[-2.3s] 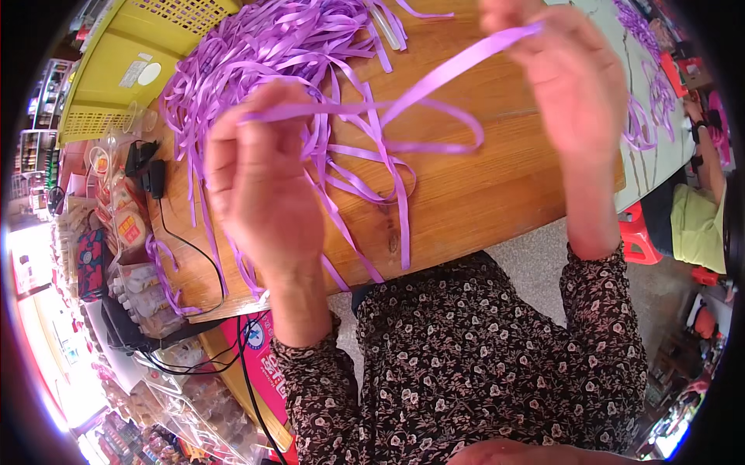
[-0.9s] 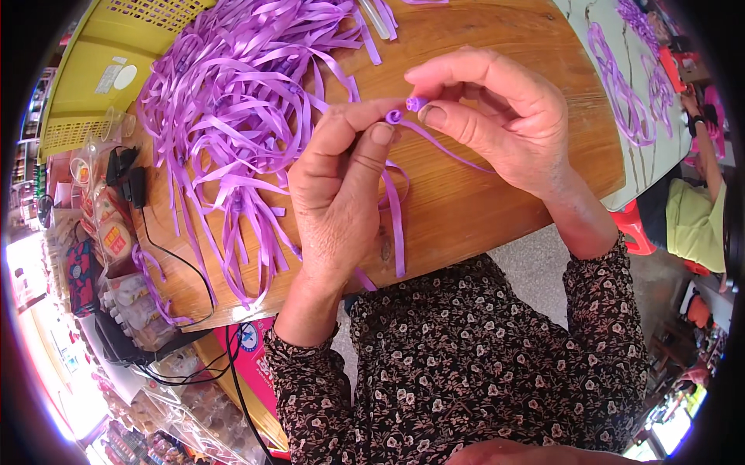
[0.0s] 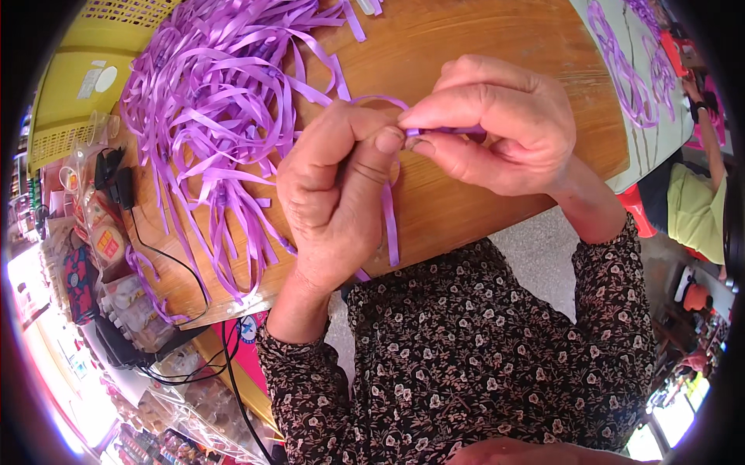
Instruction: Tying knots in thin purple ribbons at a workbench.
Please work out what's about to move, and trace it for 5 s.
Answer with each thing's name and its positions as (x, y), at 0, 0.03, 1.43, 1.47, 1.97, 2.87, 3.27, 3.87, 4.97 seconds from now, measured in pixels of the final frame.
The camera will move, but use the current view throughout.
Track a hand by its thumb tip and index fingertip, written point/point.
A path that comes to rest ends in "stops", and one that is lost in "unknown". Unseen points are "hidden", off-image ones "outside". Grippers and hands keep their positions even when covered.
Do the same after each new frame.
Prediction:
thin purple ribbon with clasp: (412, 131) (411, 130) (392, 103) (391, 105) (396, 112) (395, 132) (395, 107) (390, 103) hidden
left hand: (397, 136)/(404, 134) (393, 133)/(400, 132) (368, 119)/(366, 97) (368, 118)/(366, 97) (374, 124)/(376, 106) (391, 142)/(380, 132) (363, 119)/(367, 110) (347, 108)/(379, 104) (361, 110)/(365, 94)
right hand: (426, 137)/(411, 116) (425, 135)/(410, 114) (419, 114)/(409, 88) (419, 113)/(409, 89) (428, 114)/(413, 100) (422, 144)/(408, 125) (411, 129)/(387, 69) unknown

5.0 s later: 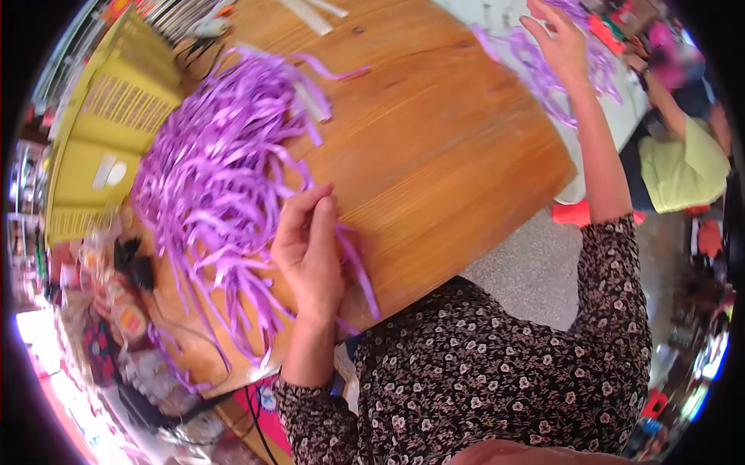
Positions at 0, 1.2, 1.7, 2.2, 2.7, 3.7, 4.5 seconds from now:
thin purple ribbon with clasp: hidden (283, 88) (383, 150) (332, 141) (355, 155) (365, 169) (351, 145)
left hand: (326, 203)/(327, 189) (327, 195)/(332, 196) (273, 192)/(280, 181) (263, 162)/(274, 164) (368, 152)/(352, 122) (349, 165)/(351, 163) (349, 166)/(344, 155)
right hand: (529, 20)/(535, 7) outside (384, 106)/(370, 112) (390, 107)/(377, 107) (366, 133)/(354, 133) (384, 170)/(377, 169) (374, 151)/(351, 141)

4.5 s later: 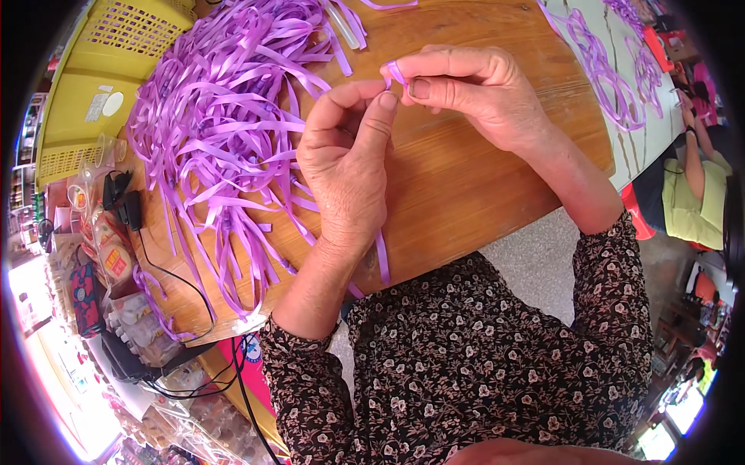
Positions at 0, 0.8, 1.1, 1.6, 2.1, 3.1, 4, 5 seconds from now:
thin purple ribbon with clasp: (395, 76) (392, 92) (398, 97) (402, 104) (410, 115) (406, 97) (399, 94) (410, 104)
left hand: (388, 100)/(384, 86) (388, 99)/(391, 93) (392, 107)/(398, 99) (394, 108)/(397, 101) (408, 117)/(410, 111) (401, 107)/(397, 99) (395, 104)/(393, 96) (398, 113)/(409, 100)
right hand: (421, 89)/(395, 71) (408, 103)/(391, 83) (415, 109)/(387, 86) (435, 92)/(423, 85) (437, 97)/(431, 95) (429, 108)/(426, 101) (425, 98)/(421, 96) (418, 94)/(417, 101)

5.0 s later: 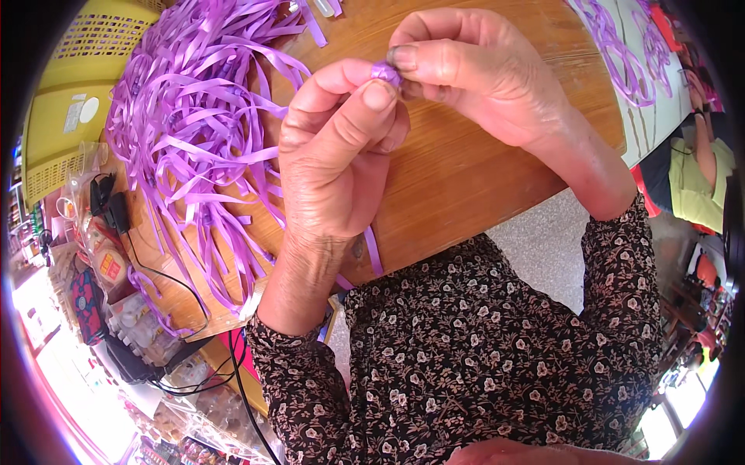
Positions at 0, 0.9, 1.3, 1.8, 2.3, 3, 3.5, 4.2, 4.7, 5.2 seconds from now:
thin purple ribbon with clasp: (385, 74) (368, 70) (374, 71) (381, 77) (378, 74) (384, 71) (388, 72) (397, 69) (357, 104) (370, 69)
left hand: (369, 86)/(383, 70) (354, 83)/(369, 69) (362, 94)/(369, 73) (357, 86)/(370, 76) (357, 83)/(369, 76) (366, 84)/(373, 79) (373, 87)/(377, 76) (370, 86)/(383, 73) (390, 94)/(386, 82) (358, 81)/(351, 73)
right hand: (396, 61)/(396, 69) (401, 77)/(398, 62) (402, 87)/(398, 62) (407, 86)/(409, 72) (407, 77)/(401, 54) (406, 66)/(399, 48) (429, 68)/(410, 43) (434, 67)/(437, 58) (424, 58)/(401, 56) (428, 58)/(424, 52)

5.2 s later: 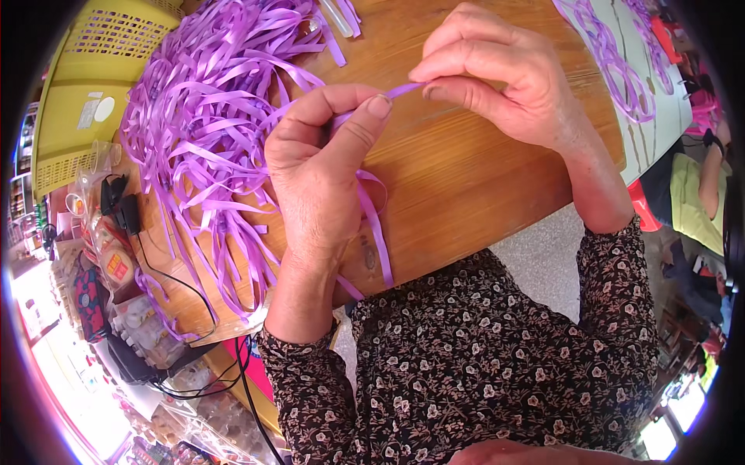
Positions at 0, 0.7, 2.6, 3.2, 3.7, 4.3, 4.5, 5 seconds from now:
thin purple ribbon with clasp: (398, 91) (395, 49) (363, 61) (414, 82) (397, 86) (401, 76) (391, 64) (386, 76)
left hand: (385, 101)/(379, 93) (366, 92)/(365, 88) (329, 74)/(310, 43) (390, 94)/(398, 91) (379, 91)/(382, 86) (385, 89)/(380, 86) (384, 91)/(380, 84) (399, 96)/(395, 84)
right hand: (452, 84)/(449, 78) outside (448, 66)/(440, 47) (475, 59)/(471, 27) (440, 87)/(428, 66) (436, 92)/(402, 74) (432, 86)/(395, 60) (418, 92)/(395, 75)

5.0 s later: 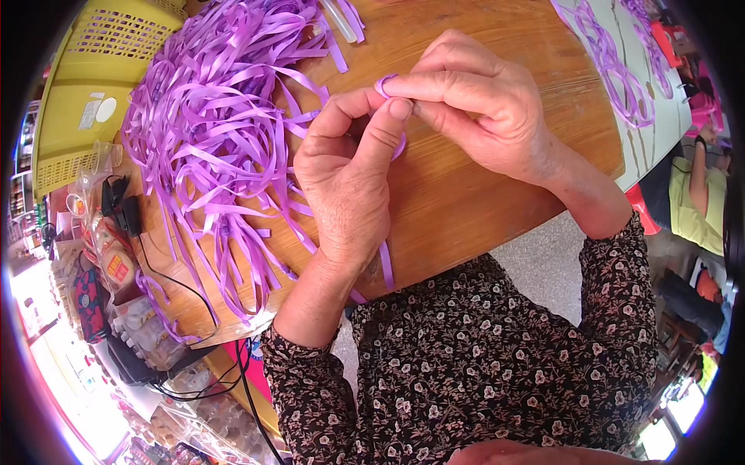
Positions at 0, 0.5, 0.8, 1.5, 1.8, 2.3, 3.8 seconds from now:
thin purple ribbon with clasp: (384, 86) (393, 101) (398, 114) (400, 116) (405, 104) (401, 104) (418, 112)
left hand: (397, 105)/(392, 94) (384, 112)/(387, 102) (392, 115)/(397, 105) (403, 117)/(396, 110) (409, 119)/(401, 108) (387, 114)/(395, 100) (413, 122)/(407, 106)
right hand: (415, 101)/(393, 85) (411, 119)/(385, 93) (430, 106)/(418, 100) (425, 108)/(414, 86) (426, 108)/(422, 100) (422, 104)/(414, 85) (443, 87)/(448, 82)

